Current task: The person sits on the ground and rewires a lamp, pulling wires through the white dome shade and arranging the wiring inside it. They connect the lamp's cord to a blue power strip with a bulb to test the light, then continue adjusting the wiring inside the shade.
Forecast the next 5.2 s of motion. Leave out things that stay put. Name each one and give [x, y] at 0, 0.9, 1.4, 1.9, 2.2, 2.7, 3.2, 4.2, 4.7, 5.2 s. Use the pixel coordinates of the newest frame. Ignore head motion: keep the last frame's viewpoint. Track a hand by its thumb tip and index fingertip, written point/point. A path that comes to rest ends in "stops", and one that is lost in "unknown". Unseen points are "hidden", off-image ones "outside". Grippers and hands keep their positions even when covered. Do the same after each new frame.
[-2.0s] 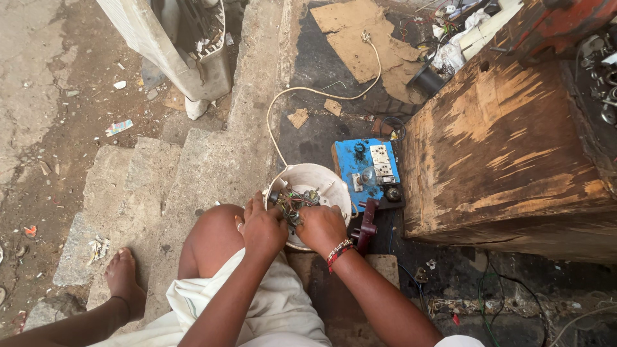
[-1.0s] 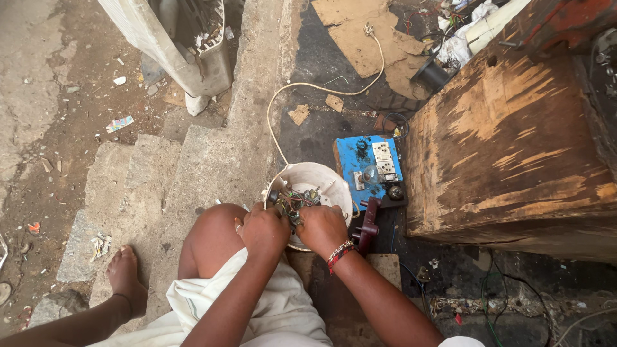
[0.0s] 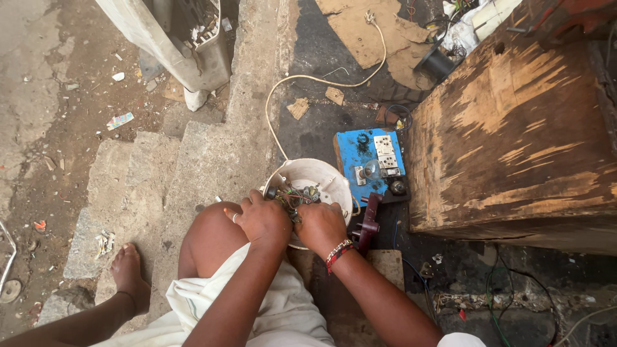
left hand: [276, 209]/[271, 210] [280, 219]/[277, 212] [283, 215]/[278, 212] [288, 210]/[291, 202] [291, 213]/[292, 208] [283, 213]/[282, 210] [282, 213]/[289, 205] [288, 212]/[290, 208] [281, 210]/[281, 210] [281, 211]/[287, 205]

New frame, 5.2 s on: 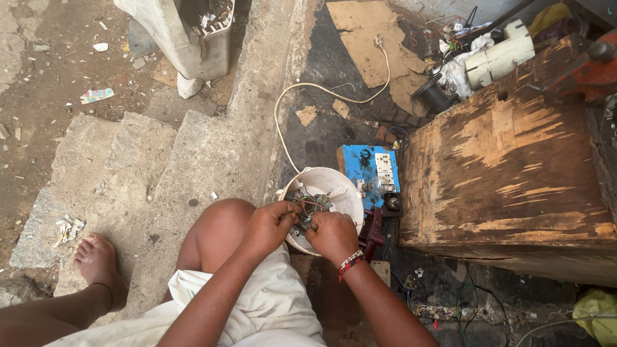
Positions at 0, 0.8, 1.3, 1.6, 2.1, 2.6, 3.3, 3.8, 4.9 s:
white plastic dome shade: [324, 204] [323, 204] [324, 205] [323, 203] [324, 202] [324, 201] [331, 193] stops
bundle of coloured wires with metal fitting: [310, 206] [310, 206] [310, 206] [310, 206] [314, 203] [323, 201] [336, 191] [331, 190] [330, 191]
left hand: [292, 215]/[298, 210] [293, 213]/[293, 212] [287, 220]/[294, 210] [294, 220]/[296, 217] [297, 225]/[299, 223] [313, 220]/[311, 216] [331, 204]/[328, 201] [323, 212]/[319, 208] [319, 207]/[315, 200]
right hand: [311, 229]/[318, 231] [310, 229]/[317, 231] [310, 229]/[317, 231] [310, 228]/[317, 230] [308, 229]/[318, 230] [308, 228]/[317, 222] [322, 216]/[329, 207] [318, 219]/[325, 208] [317, 222]/[326, 212]

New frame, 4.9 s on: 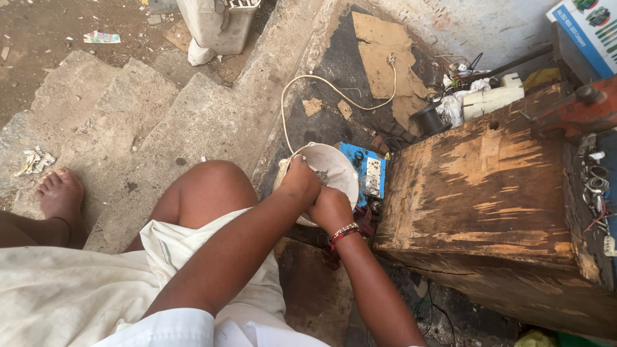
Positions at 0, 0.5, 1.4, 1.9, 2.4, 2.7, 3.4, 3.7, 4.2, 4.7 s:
left hand: [307, 191]/[304, 185] [308, 190]/[305, 187] [305, 191]/[302, 189] [310, 188]/[307, 186] [303, 185]/[302, 182] [307, 197]/[307, 191] [316, 197]/[308, 186] [318, 198]/[312, 187] [312, 202]/[305, 186] [311, 203]/[304, 188]

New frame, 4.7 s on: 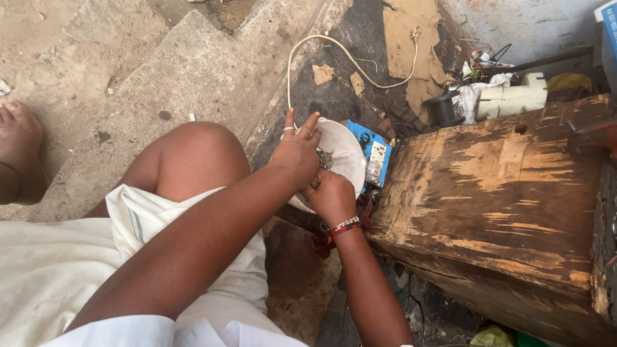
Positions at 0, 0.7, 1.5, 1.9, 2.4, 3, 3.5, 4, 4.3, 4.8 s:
left hand: [309, 185]/[303, 167] [311, 182]/[304, 166] [314, 177]/[310, 164] [314, 185]/[309, 166] [313, 186]/[311, 168] [311, 181]/[310, 168] [310, 180]/[311, 164] [312, 179]/[311, 164] stops
right hand: [301, 184]/[315, 187] [306, 185]/[314, 182] [305, 184]/[317, 183] [303, 184]/[315, 183] [303, 185]/[315, 184] [307, 185]/[316, 181] [307, 183]/[316, 180] [310, 185]/[318, 181] stops

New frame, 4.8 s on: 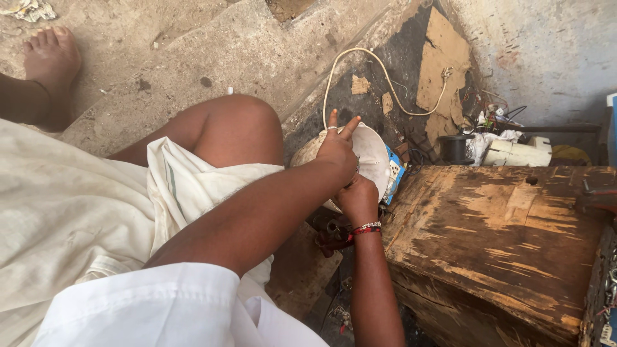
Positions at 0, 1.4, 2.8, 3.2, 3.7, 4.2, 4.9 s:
white plastic dome shade: [346, 167] [347, 165] [349, 165] [349, 164] [339, 160] [336, 174] [338, 176]
bundle of coloured wires with metal fitting: [357, 167] [355, 165] [337, 162] [338, 162] [335, 153] [340, 169] [342, 170]
left hand: [339, 175]/[339, 165] [336, 179]/[337, 165] [324, 174]/[304, 148] [316, 165]/[306, 151] [325, 145]/[317, 133] [343, 166]/[343, 136] [345, 162]/[347, 144]
right hand: [333, 182]/[340, 179] [330, 183]/[338, 180] [330, 184]/[338, 190] [328, 182]/[337, 187] [317, 165]/[322, 175] [321, 173]/[320, 183] [321, 167]/[318, 182]

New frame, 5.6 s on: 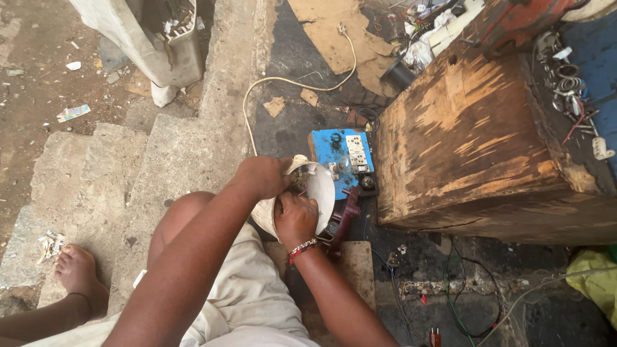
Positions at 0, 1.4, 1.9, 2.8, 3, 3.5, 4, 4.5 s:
white plastic dome shade: [293, 196] [290, 212] [291, 210] [286, 194] stops
bundle of coloured wires with metal fitting: [296, 185] [284, 213] [283, 210] [290, 179] [282, 198] stops
left hand: [291, 180]/[283, 170] [288, 176]/[287, 170] [291, 169]/[292, 165] [275, 192]/[275, 181] [278, 210]/[261, 188] [279, 204]/[278, 199] stops
right hand: [279, 202]/[281, 205] [279, 203]/[281, 200] [282, 192]/[286, 189] [286, 189]/[291, 189] [278, 189]/[278, 188] [277, 193]/[279, 193] stops

